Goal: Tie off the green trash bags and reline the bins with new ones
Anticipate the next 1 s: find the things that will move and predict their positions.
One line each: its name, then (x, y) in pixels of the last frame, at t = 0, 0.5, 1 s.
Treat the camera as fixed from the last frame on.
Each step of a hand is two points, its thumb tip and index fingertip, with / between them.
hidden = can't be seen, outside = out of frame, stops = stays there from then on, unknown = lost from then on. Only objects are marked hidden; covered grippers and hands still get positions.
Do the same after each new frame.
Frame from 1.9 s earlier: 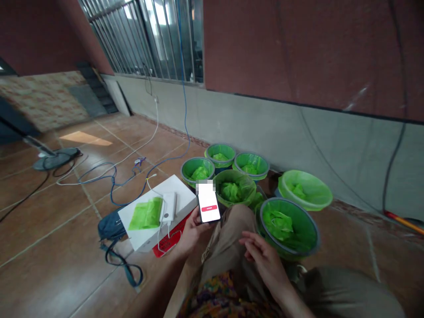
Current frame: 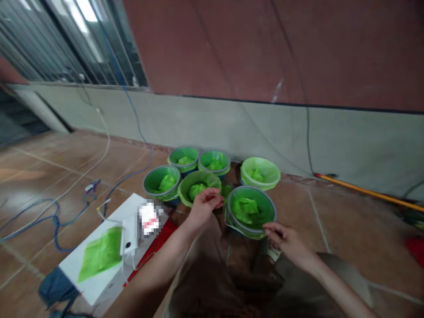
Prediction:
left hand: (224, 199)/(221, 194) (239, 203)/(240, 196) (238, 192)/(236, 192)

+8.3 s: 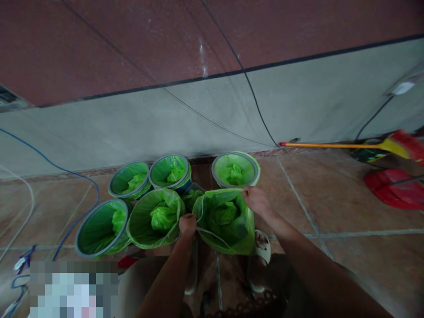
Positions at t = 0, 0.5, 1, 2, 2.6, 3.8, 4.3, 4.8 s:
left hand: (195, 216)/(197, 217) (189, 207)/(193, 212) (201, 220)/(197, 223) (202, 223)/(203, 220) (198, 204)/(202, 194) (233, 216)/(235, 220) (218, 200)/(220, 203) (217, 200)/(223, 203)
right hand: (244, 192)/(243, 195) (255, 194)/(252, 195) (251, 194)/(246, 191) (251, 193)/(247, 192) (245, 169)/(236, 175) (228, 172)/(221, 170) (222, 208)/(224, 215) (218, 197)/(216, 199)

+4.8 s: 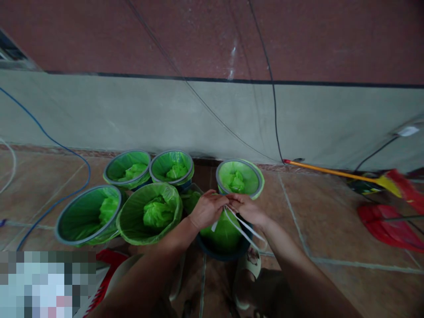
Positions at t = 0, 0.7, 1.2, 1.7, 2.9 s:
left hand: (222, 206)/(228, 210) (217, 205)/(218, 208) (225, 197)/(224, 204) (230, 206)/(229, 208) (226, 201)/(228, 199)
right hand: (225, 203)/(222, 205) (238, 203)/(236, 207) (229, 200)/(232, 210) (230, 192)/(230, 204) (226, 203)/(227, 208)

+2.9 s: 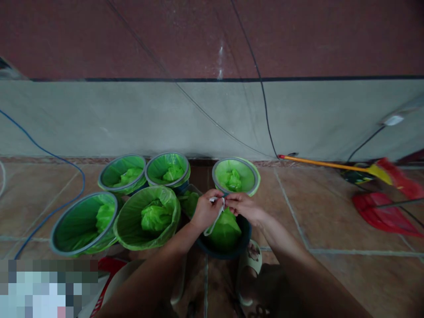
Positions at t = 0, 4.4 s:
filled green drawstring trash bag: (224, 230) (202, 171)
left hand: (222, 200)/(224, 198) (208, 196)/(206, 193)
right hand: (222, 202)/(224, 207) (181, 190)/(184, 193)

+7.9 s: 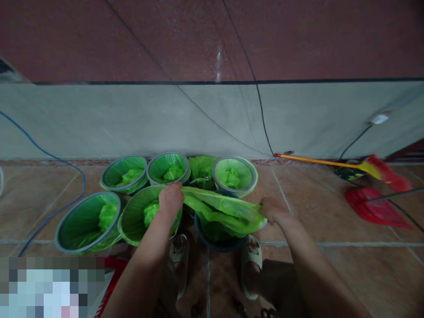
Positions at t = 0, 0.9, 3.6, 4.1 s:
empty green trash bag: (222, 213) (228, 219) (231, 231) (232, 229)
left hand: (178, 192)/(182, 189) (182, 194)/(184, 194) (197, 199)/(199, 199) (196, 199)/(199, 200)
right hand: (256, 210)/(258, 208) (270, 207)/(269, 213) (246, 199)/(247, 198) (240, 201)/(240, 204)

